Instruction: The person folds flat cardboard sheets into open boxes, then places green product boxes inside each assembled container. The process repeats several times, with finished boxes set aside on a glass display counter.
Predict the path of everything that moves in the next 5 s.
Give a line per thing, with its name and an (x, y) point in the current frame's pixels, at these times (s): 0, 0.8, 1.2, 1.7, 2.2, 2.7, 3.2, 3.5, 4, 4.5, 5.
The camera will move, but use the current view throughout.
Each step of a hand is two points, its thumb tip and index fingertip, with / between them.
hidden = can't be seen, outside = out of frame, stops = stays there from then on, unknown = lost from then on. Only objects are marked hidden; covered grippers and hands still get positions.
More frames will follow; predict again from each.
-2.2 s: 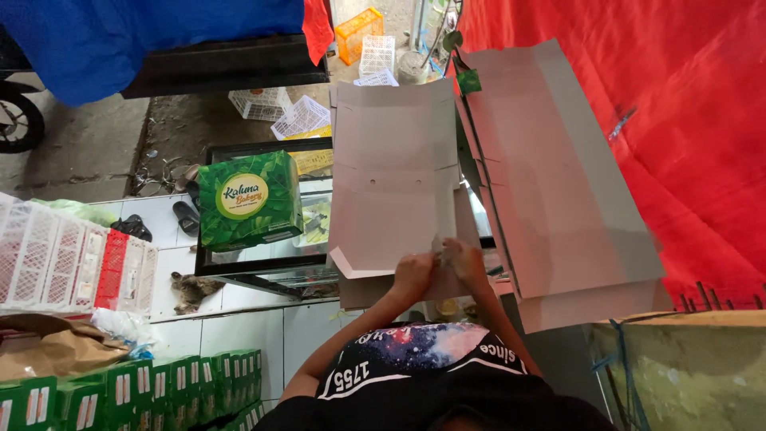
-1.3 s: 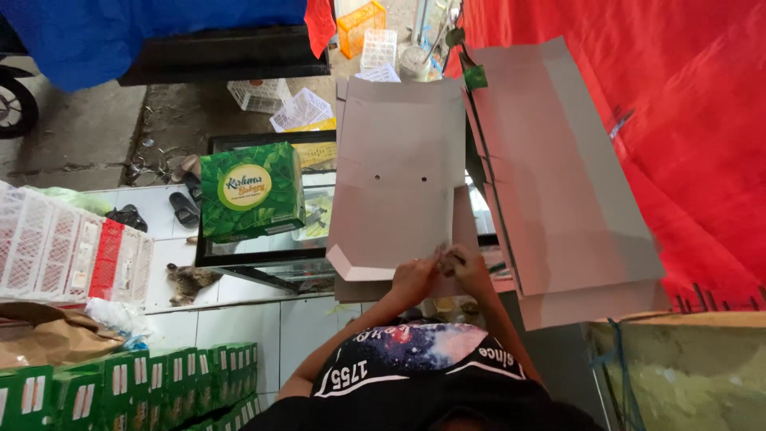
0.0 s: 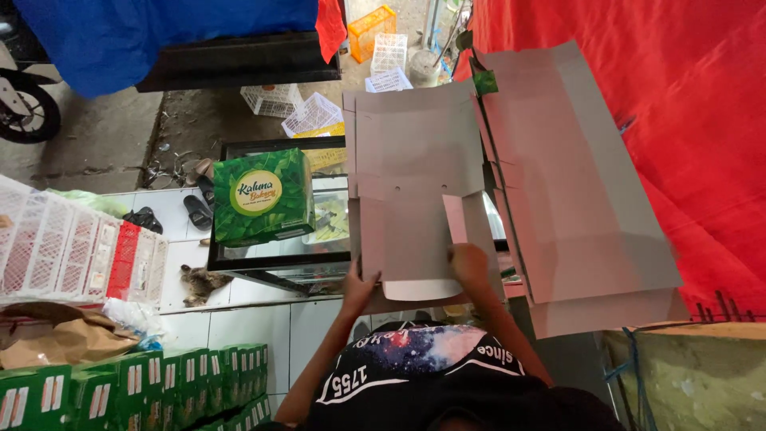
green Kaluna Bakery folding cardboard box: (415, 192) (420, 185) (417, 193) (420, 191) (407, 196) (409, 198) (406, 200) (410, 210) (413, 236) (421, 241) (406, 197)
left hand: (378, 271)/(363, 256) (381, 276)/(386, 280) (390, 287)/(391, 290) (395, 287)/(387, 284) (382, 281)/(373, 282) (369, 222)/(349, 221) (362, 218)/(366, 201) (380, 217)/(375, 209) (359, 237)/(363, 228) (423, 201)/(420, 196) (448, 201)/(447, 198)
right hand: (453, 261)/(451, 260) (394, 277)/(398, 278) (394, 292)/(402, 290) (398, 281)/(398, 282) (386, 288)/(382, 278) (455, 219)/(466, 204) (466, 213)/(466, 195) (449, 209)/(446, 218) (461, 242)/(454, 232) (450, 217)/(447, 207) (452, 206)/(451, 202)

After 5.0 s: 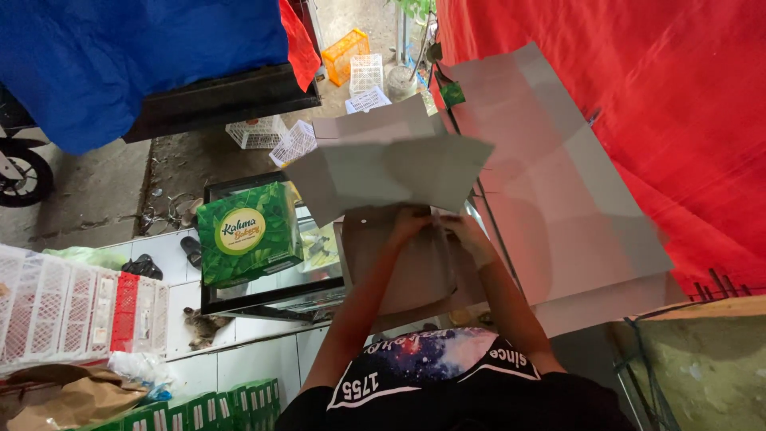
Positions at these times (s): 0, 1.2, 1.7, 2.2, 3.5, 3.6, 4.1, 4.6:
green Kaluna Bakery folding cardboard box: (393, 215) (397, 220) (385, 218) (387, 229) (405, 239) stops
left hand: (435, 215)/(433, 212) (431, 227)/(428, 220) (400, 226)/(392, 220) (343, 249)/(341, 245) (362, 251)/(358, 237) (361, 252)/(358, 241) (366, 264)/(348, 252) (331, 237)/(336, 231)
right hand: (438, 220)/(438, 215) (441, 219)/(436, 216) (426, 229)/(433, 221) (378, 257)/(386, 254) (379, 251)/(369, 246) (388, 256)/(379, 248) (490, 201)/(505, 191) (483, 192)/(526, 160)

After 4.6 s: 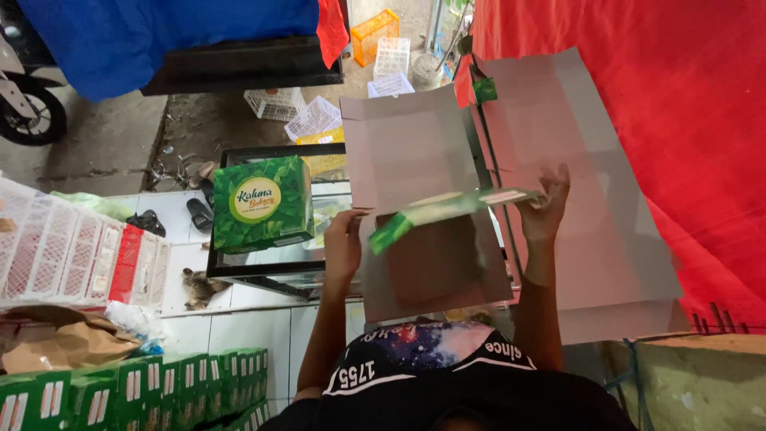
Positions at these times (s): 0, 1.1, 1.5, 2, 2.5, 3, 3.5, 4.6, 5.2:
green Kaluna Bakery folding cardboard box: (433, 233) (407, 237) (400, 242) (387, 252) (412, 230) (447, 245) (459, 270) (388, 215) (418, 242)
left hand: (358, 216)/(363, 211) (440, 267)/(437, 261) (430, 269)/(430, 249) (362, 253)/(369, 234) (357, 224)/(356, 208) (383, 241)/(395, 235) (395, 251)/(400, 246) (351, 217)/(345, 214) (353, 231)/(338, 204)
right hand: (517, 191)/(566, 165) (471, 250)/(481, 258) (458, 276)/(467, 275) (437, 300)/(460, 285) (465, 233)/(475, 226) (461, 245)/(468, 249) (416, 265)/(425, 248) (447, 243)/(447, 226) (483, 224)/(473, 218)

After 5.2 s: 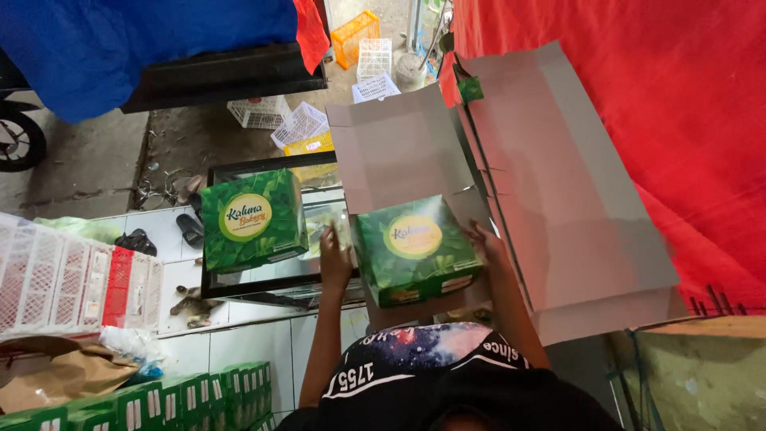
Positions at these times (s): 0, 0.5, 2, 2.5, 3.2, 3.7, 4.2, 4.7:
green Kaluna Bakery folding cardboard box: (414, 248) (410, 229) (416, 221) (400, 210) (237, 206) stops
grey cardboard box blank: (401, 177) (401, 177) (401, 177) (401, 177) (401, 177) (424, 193) (411, 196) (422, 202)
left hand: (348, 243)/(330, 218) (371, 252)/(344, 225) (445, 275)/(446, 250) (418, 262)/(430, 241) (263, 248)/(262, 234) (282, 254)/(255, 247) (390, 289)/(370, 270) (389, 299)/(366, 268)
right hand: (478, 223)/(468, 218) (457, 231)/(461, 219) (457, 269)/(462, 245) (448, 236)/(450, 221) (442, 259)/(436, 254) (469, 267)/(504, 242) (454, 271)/(478, 256) (472, 247)/(483, 253)

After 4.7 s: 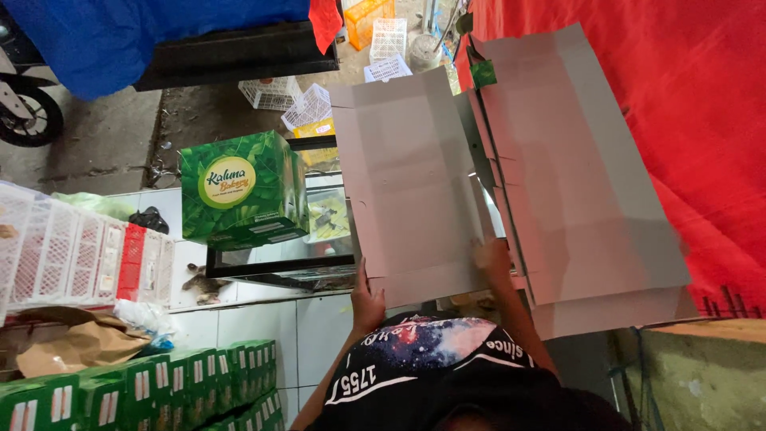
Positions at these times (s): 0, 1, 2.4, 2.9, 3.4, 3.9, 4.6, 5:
grey cardboard box blank: (414, 189) (401, 183) (386, 185) (387, 178) (390, 180) (394, 176) (396, 179) (389, 180)
left hand: (383, 288)/(363, 256) (378, 279)/(352, 251) (429, 279)/(426, 265) (423, 265)/(422, 251) (427, 271)/(428, 251) (429, 272)/(432, 254) (430, 280)/(434, 256) (423, 261)/(424, 246)
right hand: (472, 241)/(482, 248) (478, 266)/(481, 279) (437, 248)/(439, 251) (439, 258)/(437, 255) (438, 264)/(434, 264) (444, 259)/(439, 262) (440, 265)/(439, 269) (431, 259)/(433, 264)

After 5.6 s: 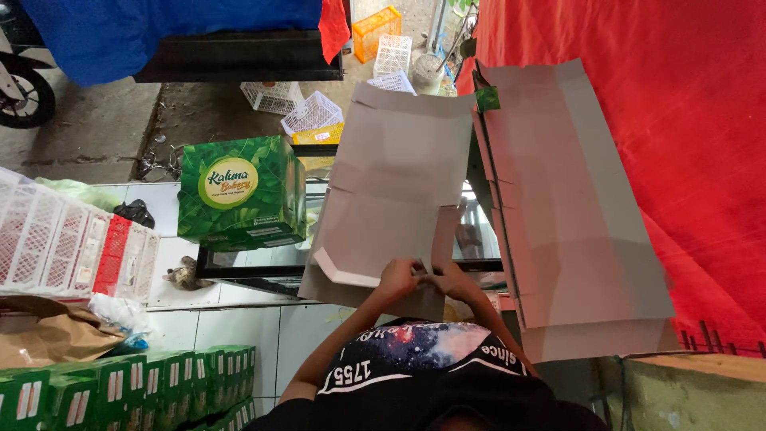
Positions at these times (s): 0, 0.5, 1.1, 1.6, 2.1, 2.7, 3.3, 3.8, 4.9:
grey cardboard box blank: (393, 189) (390, 193) (424, 196) (425, 199) (419, 195) (427, 196) (425, 202) (405, 202) (409, 231)
left hand: (426, 279)/(420, 271) (416, 278)/(422, 264) (388, 290)/(377, 278) (393, 283)/(397, 286) (391, 285)/(393, 286) (403, 290)/(387, 277) (408, 289)/(401, 287) (365, 271)/(348, 266) (357, 243)/(359, 234)
right hand: (418, 278)/(420, 270) (433, 273)/(443, 267) (392, 294)/(392, 281) (408, 291)/(396, 277) (401, 288)/(400, 263) (401, 287)/(399, 289) (407, 293)/(395, 293) (453, 234)/(473, 224) (453, 222)/(447, 220)

